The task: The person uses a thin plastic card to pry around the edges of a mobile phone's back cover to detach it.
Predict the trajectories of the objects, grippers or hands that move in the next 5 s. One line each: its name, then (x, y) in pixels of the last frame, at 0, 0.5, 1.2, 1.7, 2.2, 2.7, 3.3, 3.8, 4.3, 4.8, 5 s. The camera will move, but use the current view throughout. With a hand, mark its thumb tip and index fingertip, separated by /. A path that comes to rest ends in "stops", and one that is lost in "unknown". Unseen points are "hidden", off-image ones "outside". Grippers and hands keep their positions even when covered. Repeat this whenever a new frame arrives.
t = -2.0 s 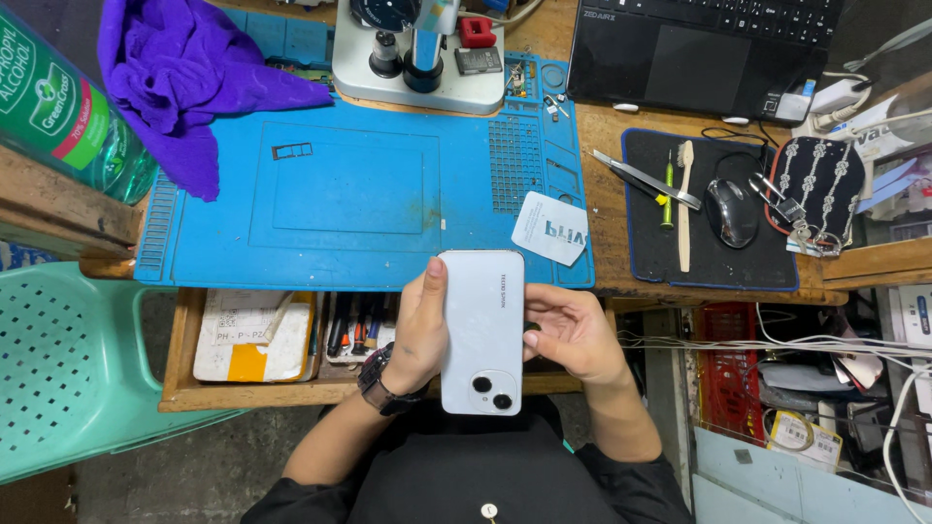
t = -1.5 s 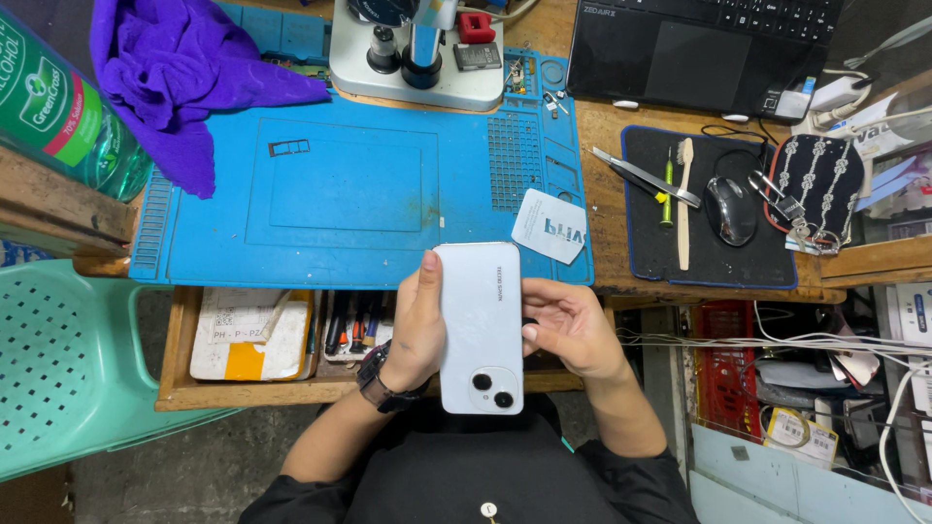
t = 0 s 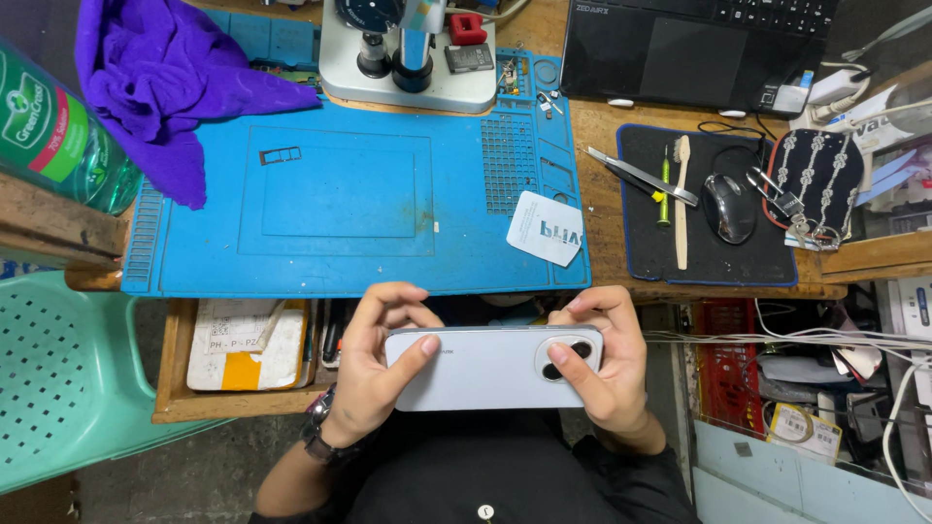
white smartphone: (492, 368) (482, 349) (450, 227) (449, 225) (449, 225) (445, 221) (443, 216) (441, 219) (441, 221) stops
slim silver metal blade tool: (642, 176) (642, 176) (626, 169) (643, 145) (577, 167) (570, 169) (565, 187) (563, 188) (583, 172) (584, 161) (580, 199)
left hand: (435, 343)/(423, 298) (446, 338)/(444, 317) (429, 214)/(426, 203) (427, 210)/(424, 202) (424, 208)/(423, 201) (426, 204)/(423, 199) (424, 203)/(421, 200) (423, 204)/(420, 202) (425, 209)/(418, 204) stops
right hand: (554, 349)/(575, 310) (549, 330)/(562, 293) (618, 159)/(624, 154) (641, 136)/(634, 111) (520, 189)/(512, 169) (513, 197)/(503, 178) (502, 190)/(498, 178) (503, 193)/(497, 178) (514, 205)/(496, 184) (513, 196)/(500, 189) (514, 218)/(498, 190)

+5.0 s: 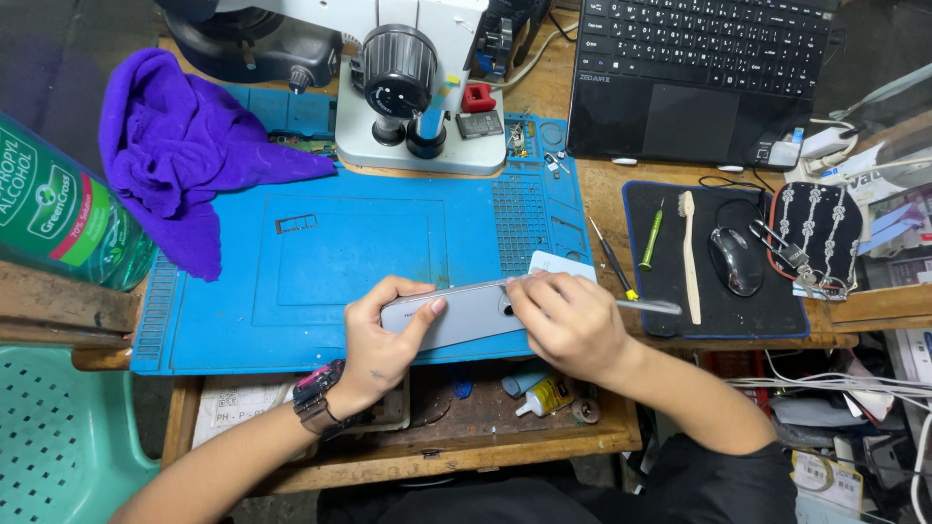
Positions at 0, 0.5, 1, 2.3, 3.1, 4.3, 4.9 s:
slim silver metal blade tool: (600, 298) (593, 313) (599, 264) (602, 306) (615, 293) (608, 302) (611, 251)
right hand: (531, 306)/(514, 281) (518, 293)/(514, 284) (530, 292)/(517, 286) (531, 295)/(529, 287) (529, 293)/(534, 292) (525, 291)/(535, 291) (542, 282)/(526, 279)

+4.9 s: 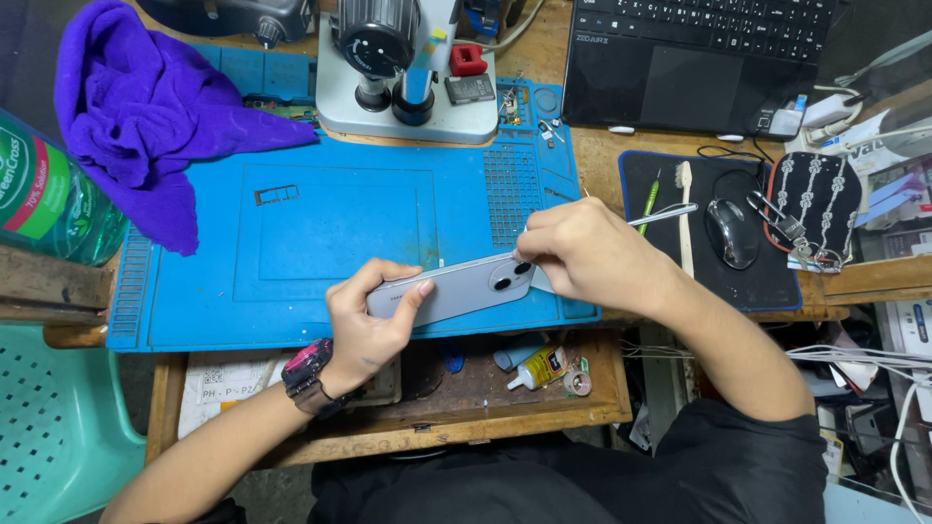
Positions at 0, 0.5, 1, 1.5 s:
slim silver metal blade tool: (616, 227) (612, 253) (612, 266) (615, 239)

